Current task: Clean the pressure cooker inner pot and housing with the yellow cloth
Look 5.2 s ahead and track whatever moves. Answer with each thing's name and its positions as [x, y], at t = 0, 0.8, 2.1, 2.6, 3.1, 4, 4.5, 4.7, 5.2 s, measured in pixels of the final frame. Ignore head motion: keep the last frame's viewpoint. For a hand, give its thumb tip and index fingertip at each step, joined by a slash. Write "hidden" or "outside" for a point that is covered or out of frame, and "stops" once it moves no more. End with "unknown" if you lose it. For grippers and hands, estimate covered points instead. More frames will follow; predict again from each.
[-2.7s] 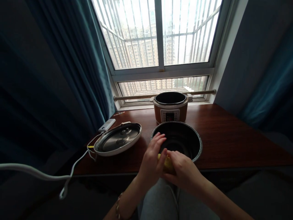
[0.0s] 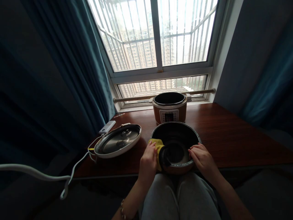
gold inner pot with black interior: [175, 148] [175, 148] [175, 148] [175, 148] [175, 148] [172, 147] [169, 145] [177, 143] [182, 140]
yellow cloth with dark trim: [159, 153] [184, 166] [197, 150] [181, 128] [203, 130] [201, 141] [199, 149] [202, 144] [205, 142]
left hand: [156, 150]/[159, 145] [179, 160]/[181, 166] [153, 149]/[150, 141] [153, 150]/[150, 141] [152, 151]/[146, 142] [196, 152]/[193, 157] [174, 145]/[172, 156] [172, 145]/[171, 157] [171, 151]/[171, 162]
right hand: [190, 151]/[191, 160] [190, 151]/[188, 157] [198, 148]/[193, 148] [184, 127]/[181, 127] [212, 131]/[205, 132] unknown

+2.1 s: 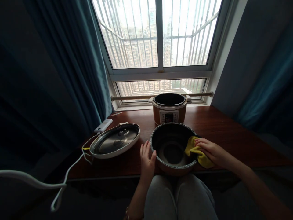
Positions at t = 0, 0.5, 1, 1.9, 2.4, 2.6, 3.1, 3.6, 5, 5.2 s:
gold inner pot with black interior: [174, 149] [174, 149] [174, 149] [172, 148] [170, 146] [178, 144] [183, 142] [182, 142] [181, 147] [181, 147]
yellow cloth with dark trim: [198, 152] [182, 129] [204, 132] [202, 143] [200, 151] [203, 146] [207, 144] [204, 143] [195, 139] [195, 142]
left hand: [154, 150]/[151, 142] [153, 151]/[151, 142] [153, 152]/[147, 142] [198, 154]/[194, 159] [177, 146]/[175, 158] [175, 146]/[174, 159] [174, 153]/[173, 164] [172, 155]/[174, 163] [173, 173]/[177, 166] [174, 176]/[178, 167]
right hand: [199, 150]/[194, 149] [184, 129]/[181, 128] [212, 133]/[205, 134] unknown

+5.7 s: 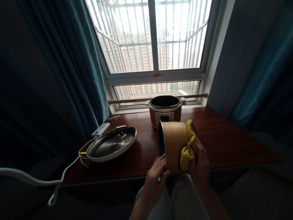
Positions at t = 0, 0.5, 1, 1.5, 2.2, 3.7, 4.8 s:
yellow cloth with dark trim: [189, 146] [175, 143] [188, 146] [187, 145] [190, 146] [187, 145] [186, 143]
left hand: [168, 173]/[170, 160] [168, 174]/[173, 165] [167, 179]/[171, 169] [167, 177]/[172, 168] [166, 183]/[170, 174] [164, 177]/[168, 168] unknown
right hand: [195, 153]/[194, 141] [175, 153]/[170, 143] [191, 156]/[190, 143] [186, 155]/[184, 143] [194, 152]/[193, 138] [192, 147]/[192, 134] [184, 151]/[182, 139]

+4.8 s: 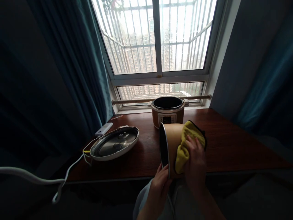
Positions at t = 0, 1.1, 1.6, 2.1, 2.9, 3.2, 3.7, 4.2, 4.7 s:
yellow cloth with dark trim: [189, 145] [193, 147] [179, 145] [198, 143] [194, 141] [189, 142] [188, 145] [199, 147] [196, 153]
right hand: [187, 153]/[185, 141] [198, 149]/[194, 137] [180, 150]/[173, 141] [199, 138]/[195, 131] [194, 150]/[189, 137] [190, 151]/[184, 140] [186, 156]/[180, 146] [201, 151]/[201, 138] [199, 162]/[200, 149]

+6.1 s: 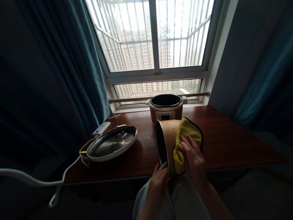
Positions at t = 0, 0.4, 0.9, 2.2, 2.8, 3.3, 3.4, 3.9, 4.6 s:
yellow cloth with dark trim: [187, 143] [190, 141] [191, 149] [177, 144] [180, 142] [186, 128] [186, 125] [182, 120] [172, 121]
left hand: [169, 177]/[172, 167] [167, 178]/[171, 170] [169, 180]/[171, 168] [168, 181]/[173, 174] [176, 185]/[182, 176] [155, 162]/[151, 156] [155, 160]/[150, 155] [175, 174]/[176, 180] [186, 177]/[189, 181]
right hand: [185, 153]/[180, 142] [190, 145]/[185, 134] [196, 155]/[192, 142] [175, 155]/[168, 147] [178, 155]/[173, 143] [194, 137]/[186, 127] [195, 133]/[187, 124] [191, 125]/[188, 122] [176, 123]/[179, 122]

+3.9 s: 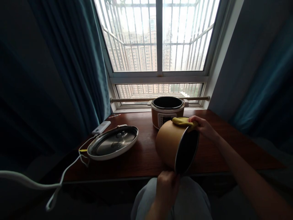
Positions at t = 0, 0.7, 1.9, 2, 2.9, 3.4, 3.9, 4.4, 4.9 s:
gold inner pot with black interior: [177, 147] [173, 149] [174, 148] [174, 148] [173, 145] [175, 142] [173, 143] [174, 145] [170, 144]
yellow cloth with dark trim: [185, 123] [176, 123] [176, 140] [175, 139] [166, 134] [160, 141] [160, 144] [163, 142] [158, 143]
left hand: [176, 175]/[177, 182] [187, 179]/[190, 183] [188, 136]/[187, 123] [192, 138]/[189, 124] [173, 124]/[171, 121] [164, 136]/[162, 126] [165, 143]/[159, 132] [174, 148]/[171, 134] [163, 141]/[159, 130]
right hand: [193, 128]/[191, 124] [179, 125]/[182, 124] [191, 136]/[193, 126] [193, 143]/[192, 135] [185, 145]/[181, 138] [186, 139]/[182, 135] [187, 144]/[181, 143] [184, 135]/[179, 136] [182, 147]/[176, 144]

